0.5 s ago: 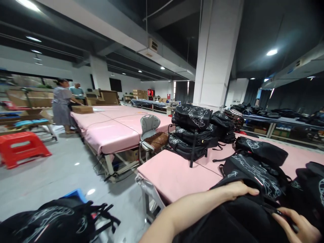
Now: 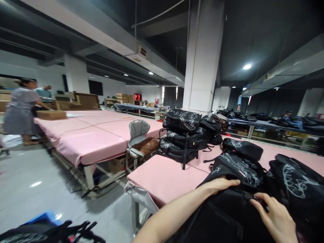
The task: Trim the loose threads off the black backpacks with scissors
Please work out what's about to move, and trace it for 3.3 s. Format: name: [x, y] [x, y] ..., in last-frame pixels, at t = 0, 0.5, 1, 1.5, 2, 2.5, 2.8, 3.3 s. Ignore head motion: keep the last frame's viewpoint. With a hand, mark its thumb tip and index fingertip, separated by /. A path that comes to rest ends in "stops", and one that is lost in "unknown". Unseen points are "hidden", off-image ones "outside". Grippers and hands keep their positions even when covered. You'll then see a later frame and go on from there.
black backpack with white scribble print: [225, 219] outside outside outside [217, 242] stops
left hand: [243, 184]/[237, 177] [242, 181]/[240, 185] [239, 181]/[238, 182] [238, 181]/[236, 180] [237, 180]/[235, 180] [236, 180]/[234, 181] [236, 180]/[234, 180] [234, 179]/[232, 177]
right hand: [254, 202]/[257, 199] [254, 201]/[257, 200] [256, 205]/[256, 201] [258, 206]/[256, 201] [255, 202]/[252, 198] [254, 201]/[251, 199] [254, 203]/[251, 201] [256, 195]/[255, 194]

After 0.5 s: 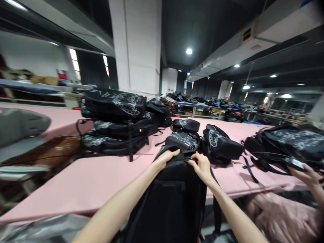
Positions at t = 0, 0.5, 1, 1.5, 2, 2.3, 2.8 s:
black backpack with white scribble print: [172, 199] [168, 202] [166, 204] [162, 206] stops
left hand: [181, 150]/[180, 153] [179, 150]/[178, 151] [178, 150]/[177, 150] [177, 150]/[176, 151] [176, 151]/[175, 151] [176, 151]/[175, 151] [174, 150]/[173, 149]

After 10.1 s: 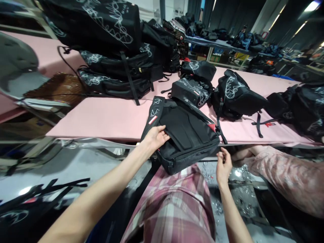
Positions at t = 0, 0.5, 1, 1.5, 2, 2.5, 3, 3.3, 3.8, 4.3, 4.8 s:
black backpack with white scribble print: [185, 133] [184, 133] [184, 131] [184, 130] [183, 130] [182, 132] [177, 145] [171, 141] [170, 141] [167, 142] [166, 140]
small thread snips: [223, 157] [202, 174] [194, 171] [188, 169] [213, 165] [215, 150] [209, 155] [187, 140] [169, 131] [158, 133] [167, 132]
left hand: [166, 129]/[169, 126] [176, 155]/[174, 156] [185, 167]/[187, 167] [185, 165]/[184, 167] [163, 138]/[169, 143] [175, 147]/[171, 143] [162, 158]/[157, 162] [149, 129]/[149, 121] [155, 134]/[156, 131] [152, 132]/[154, 136] [149, 121]/[150, 120]
right hand: [219, 154]/[220, 149] [201, 176]/[200, 173] [195, 173]/[193, 171] [189, 171]/[188, 169] [212, 165]/[212, 163] [211, 148]/[212, 144] [206, 156]/[203, 155] [188, 140]/[185, 138] [169, 132]/[171, 127] [158, 134]/[160, 135] [166, 133]/[166, 132]

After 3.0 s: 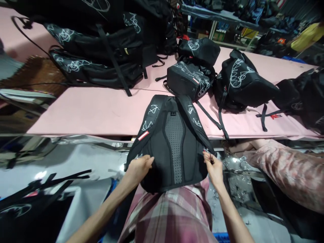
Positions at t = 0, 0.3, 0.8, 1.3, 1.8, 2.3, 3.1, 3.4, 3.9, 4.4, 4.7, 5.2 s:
black backpack with white scribble print: [173, 145] [166, 140] [165, 140] [162, 141] [161, 140] [165, 141] [172, 141] [171, 141] [176, 145] [175, 144] stops
small thread snips: [209, 155] [185, 138] [164, 128] [152, 131] [162, 130] [173, 117] [182, 119] [185, 123] [190, 140] [187, 124] [181, 124] [176, 117]
left hand: [156, 160]/[151, 165] [140, 127]/[139, 118] [148, 132]/[149, 129] [145, 130]/[147, 135] [139, 117]/[141, 116] [150, 102]/[153, 102] [179, 107]/[173, 109] [179, 104]/[175, 108] [172, 130]/[171, 133] [171, 130]/[171, 132] [170, 129]/[171, 131] [171, 127]/[171, 129]
right hand: [206, 157]/[202, 155] [186, 138]/[182, 135] [164, 130]/[167, 124] [152, 133]/[154, 133] [161, 130]/[162, 129] [168, 116]/[168, 118] [185, 116]/[184, 120] [183, 118]/[185, 123] [197, 136]/[185, 131] [185, 122]/[182, 121] [179, 123]/[181, 123] [178, 116]/[179, 119]

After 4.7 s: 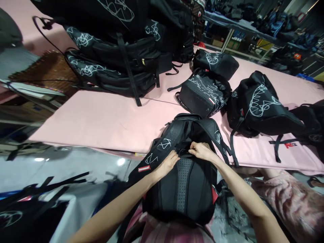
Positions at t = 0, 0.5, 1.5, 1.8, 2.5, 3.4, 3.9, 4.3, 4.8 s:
black backpack with white scribble print: [182, 175] [182, 175] [182, 176] [182, 176] [183, 177] [185, 182] [186, 177] stops
small thread snips: [190, 151] [186, 143] [192, 149] [194, 140] [192, 147] [195, 159] [197, 155] stops
left hand: [179, 158]/[179, 159] [179, 156]/[179, 157] [178, 154]/[180, 157] [185, 149]/[183, 151] [182, 146]/[183, 148] [192, 143]/[194, 144] [195, 144]/[194, 146] [195, 147]/[193, 148] [192, 140]/[193, 141]
right hand: [189, 151]/[190, 149] [189, 144]/[189, 145] [191, 149]/[192, 149] [193, 139]/[194, 142] [191, 148]/[191, 149] [199, 159]/[197, 156] stops

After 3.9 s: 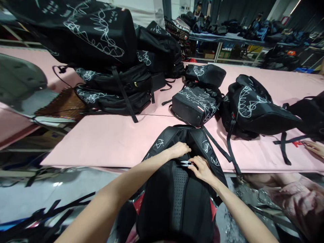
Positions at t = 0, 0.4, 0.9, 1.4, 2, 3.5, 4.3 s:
small thread snips: [186, 163] [186, 163] [186, 163] [187, 162] [187, 162] [187, 161] [191, 147]
left hand: [187, 152]/[187, 154] [187, 156]/[186, 157] [185, 149]/[186, 150] [187, 153]/[185, 155] [186, 148]/[186, 150] [188, 153]/[187, 155] [178, 150]/[182, 149]
right hand: [189, 166]/[187, 163] [188, 166]/[187, 163] [189, 166]/[188, 163] [189, 165]/[188, 162] [190, 164]/[189, 161] [190, 163]/[189, 161] [192, 146]/[191, 146]

